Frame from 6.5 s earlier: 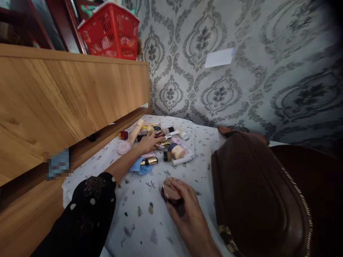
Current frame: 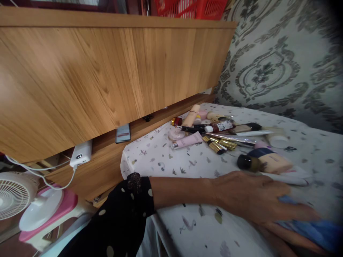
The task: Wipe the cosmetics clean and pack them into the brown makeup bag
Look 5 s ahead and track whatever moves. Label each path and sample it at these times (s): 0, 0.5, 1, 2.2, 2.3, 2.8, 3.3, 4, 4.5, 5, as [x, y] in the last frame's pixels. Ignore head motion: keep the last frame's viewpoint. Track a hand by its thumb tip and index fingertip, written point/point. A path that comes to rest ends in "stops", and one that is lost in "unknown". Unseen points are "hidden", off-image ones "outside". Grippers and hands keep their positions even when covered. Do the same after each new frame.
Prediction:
red jar with rose-gold lid: hidden hidden [294, 226] [297, 224] [300, 226] [317, 230] [313, 222] [315, 223] [309, 220] [324, 236]
blue cloth: [311, 227] [310, 217] [302, 204] [297, 206] [301, 208] [307, 206] [298, 195] [297, 197] [290, 192] [315, 214]
left hand: [312, 241]/[296, 210] [303, 223]/[286, 199] [313, 214]/[284, 200] [317, 216]/[307, 211] [332, 221]/[308, 213] outside/[312, 207] [323, 210]/[296, 197] [324, 209]/[301, 201] [308, 202]/[294, 198] [329, 232]/[339, 215]

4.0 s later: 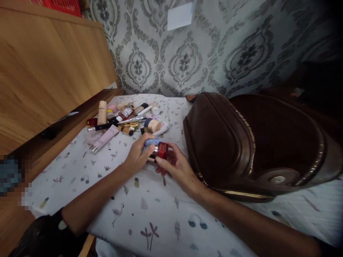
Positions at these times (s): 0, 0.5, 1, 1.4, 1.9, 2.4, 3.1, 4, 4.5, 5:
blue cloth: [151, 143] [151, 142] [155, 148] [155, 144] [154, 141] [152, 143] [153, 143] [149, 146] [153, 146] [151, 151]
left hand: [154, 144]/[156, 143] [154, 143]/[155, 143] [157, 154]/[161, 142] [153, 145]/[157, 144] [163, 146]/[160, 137] [159, 146]/[154, 140] [161, 152]/[161, 139] [166, 161]/[154, 142] [166, 158]/[161, 146] [166, 164]/[162, 141]
right hand: [156, 157]/[160, 147] [155, 160]/[161, 142] [165, 148]/[160, 156] [160, 153]/[158, 155] [157, 158]/[166, 145] [165, 151]/[167, 149] [169, 147]/[163, 152] [167, 148]/[166, 139] [165, 148]/[162, 148] [166, 147]/[163, 147]

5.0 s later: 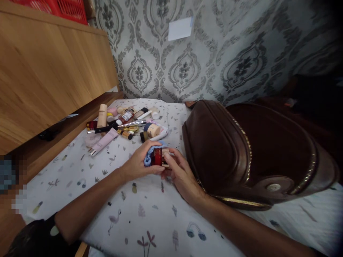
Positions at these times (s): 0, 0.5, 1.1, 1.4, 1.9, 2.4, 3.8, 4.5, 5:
red jar with rose-gold lid: [160, 157] [157, 160] [167, 153] [168, 150] [163, 152] [163, 151] [237, 125] [213, 125] [212, 125]
blue cloth: [150, 155] [151, 150] [159, 149] [158, 146] [149, 158] [147, 159] [222, 167] stops
left hand: [165, 169]/[162, 145] [156, 150]/[158, 148] [159, 157]/[163, 153] [157, 155]/[163, 146] [158, 149]/[161, 145] [158, 152]/[158, 148] [245, 163]/[250, 150] [240, 163]/[251, 151] [238, 162]/[251, 152]
right hand: [165, 152]/[162, 151] [161, 156]/[160, 150] [172, 148]/[166, 154] [173, 149]/[165, 152] [168, 151]/[168, 147] [162, 158]/[167, 145] [222, 130]/[225, 120] [202, 122]/[206, 120] [202, 124]/[207, 122]

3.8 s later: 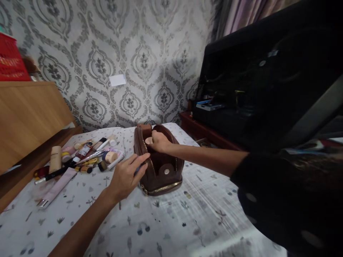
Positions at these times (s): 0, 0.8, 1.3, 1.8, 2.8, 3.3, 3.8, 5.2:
blue cloth: [138, 170] [137, 169] [137, 169] [136, 169] [139, 168] [138, 169] [137, 169] [107, 155]
left hand: [145, 164]/[149, 155] [144, 164]/[149, 156] [143, 164]/[149, 156] [143, 164]/[148, 155] [144, 164]/[149, 154] [144, 163]/[149, 154] [144, 164]/[149, 154] [114, 156]/[108, 151]
right hand: [149, 145]/[150, 138] [144, 140]/[147, 138] [143, 142]/[147, 140] [151, 133]/[150, 125] unknown

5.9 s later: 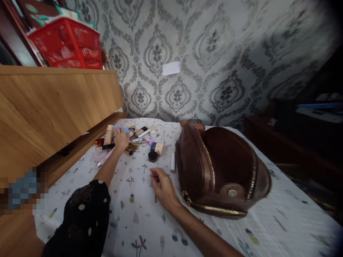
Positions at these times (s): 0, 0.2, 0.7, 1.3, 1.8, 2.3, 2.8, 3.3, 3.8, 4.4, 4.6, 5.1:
blue cloth: [124, 131] [127, 134] [131, 141] [145, 151] [139, 153] [140, 153] hidden hidden hidden [126, 169] [129, 178] [134, 175]
small lilac tube: [150, 141] [150, 141] [150, 141] [150, 141] [150, 141] [150, 141] [150, 141] [146, 138] [141, 135] [137, 159] [139, 164] [146, 180]
left hand: [128, 133]/[126, 130] [129, 137]/[126, 132] [132, 144]/[130, 141] [144, 154]/[144, 150] [140, 153]/[140, 153] [140, 153]/[140, 153] [145, 138]/[147, 137] [149, 141]/[151, 138] [142, 138]/[141, 134] [131, 154]/[125, 159] [137, 165]/[129, 169] [137, 171]/[138, 170]
right hand: [153, 178]/[149, 172] [153, 178]/[148, 173] [153, 178]/[147, 175] [153, 180]/[147, 177] [152, 179]/[147, 177] [152, 180]/[147, 178] [152, 180]/[147, 178] [152, 180]/[147, 179] [152, 180]/[147, 178] [152, 179]/[146, 178] [151, 179]/[146, 178] [143, 186]/[146, 173]

